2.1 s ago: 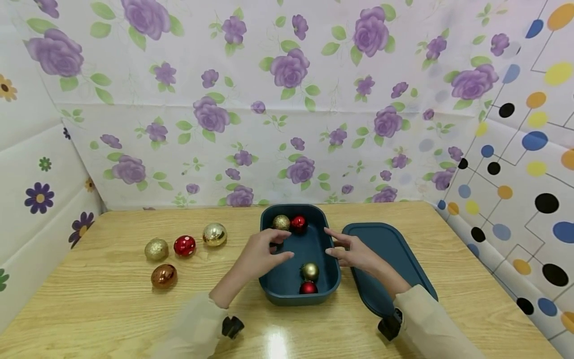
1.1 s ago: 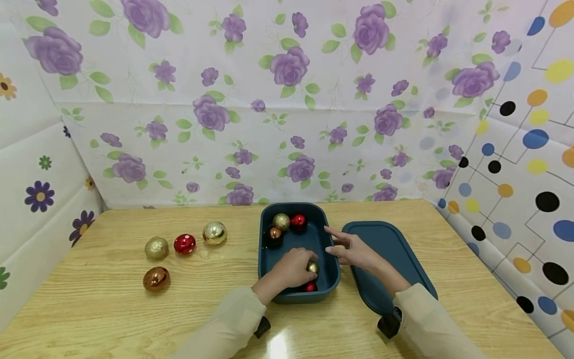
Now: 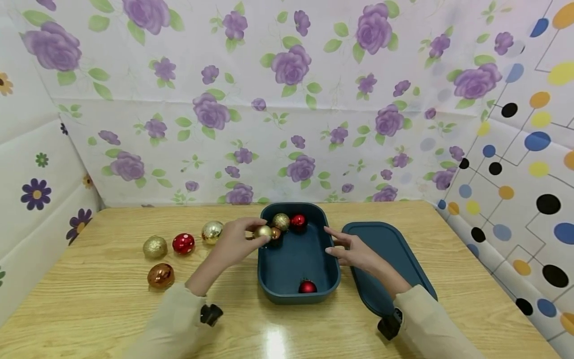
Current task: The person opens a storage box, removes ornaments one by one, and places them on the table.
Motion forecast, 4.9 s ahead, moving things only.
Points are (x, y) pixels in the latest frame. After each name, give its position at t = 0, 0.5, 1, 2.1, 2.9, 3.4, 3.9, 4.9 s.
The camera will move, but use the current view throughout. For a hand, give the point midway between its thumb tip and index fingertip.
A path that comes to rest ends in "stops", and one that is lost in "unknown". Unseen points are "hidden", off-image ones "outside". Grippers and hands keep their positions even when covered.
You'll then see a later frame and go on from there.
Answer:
small matte gold ornament: (264, 233) (214, 245) (203, 257) (203, 263) stops
left hand: (266, 229) (218, 240) (206, 251) (207, 256) (252, 241) (293, 262) (308, 279) (309, 283)

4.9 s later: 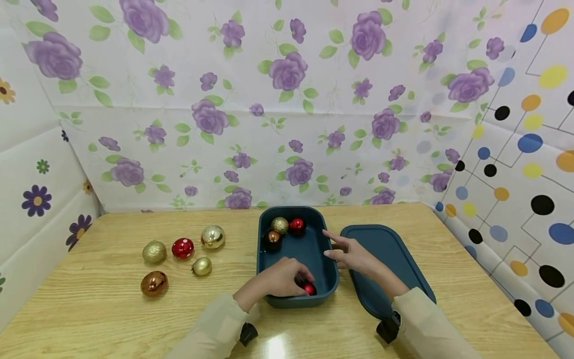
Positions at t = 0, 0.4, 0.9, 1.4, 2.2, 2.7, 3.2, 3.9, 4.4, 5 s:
small matte red ornament: (309, 289) (297, 276) (259, 253) (209, 253) (182, 263) (181, 265) stops
left hand: (307, 286) (296, 272) (259, 248) (210, 248) (184, 258) (184, 260) (183, 263) (183, 260) (202, 242) (258, 227)

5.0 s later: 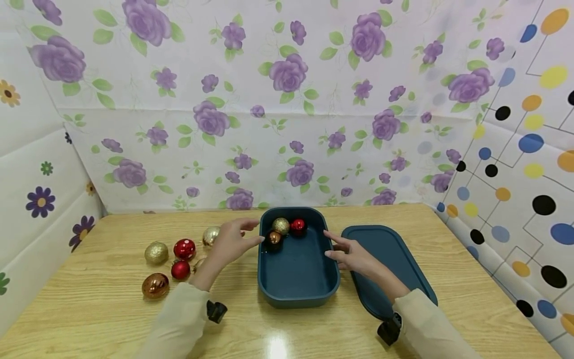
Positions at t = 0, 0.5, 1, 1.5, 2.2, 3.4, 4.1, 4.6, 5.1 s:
shiny copper ornament: (274, 238) (274, 238) (278, 238) (278, 238) (262, 227) (136, 253) (130, 267) stops
left hand: (259, 228) (279, 233) (277, 239) (276, 240) (264, 223) (139, 245) (132, 259) stops

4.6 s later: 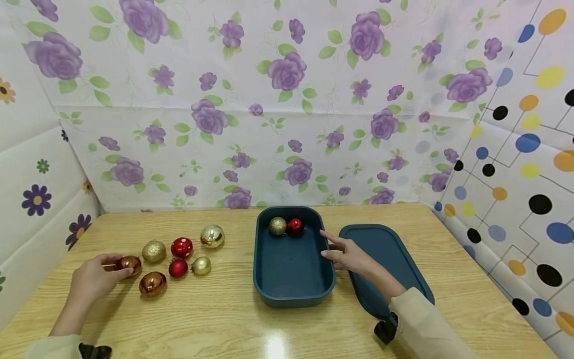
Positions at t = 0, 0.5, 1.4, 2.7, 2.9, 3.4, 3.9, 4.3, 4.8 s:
glittery gold ornament: (277, 225) (277, 225) (277, 225) (280, 225) (280, 228) (279, 229) (268, 219) (245, 219) (225, 238)
left hand: (129, 260) (128, 257) (213, 221) (280, 224) (278, 225) (275, 226) (268, 217) (245, 216) (225, 233)

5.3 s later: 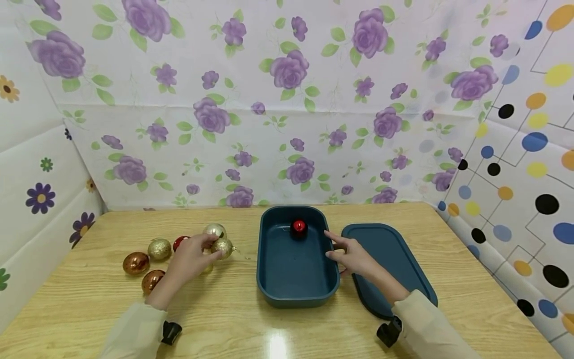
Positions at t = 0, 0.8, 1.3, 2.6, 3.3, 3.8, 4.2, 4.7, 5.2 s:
glittery gold ornament: (222, 248) (223, 251) (241, 250) stops
shiny red ornament: (299, 227) (299, 227) (299, 227) (299, 227) (298, 229) (297, 237) (293, 233) (260, 233) (216, 255)
left hand: (220, 243) (221, 245) (220, 244) (291, 227) (296, 231) (296, 236) (290, 231) (256, 231) (215, 251)

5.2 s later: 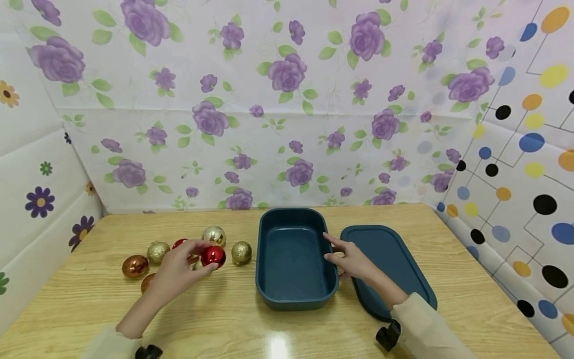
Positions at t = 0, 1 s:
shiny red ornament: (213, 256) (188, 288)
left hand: (214, 253) (190, 284)

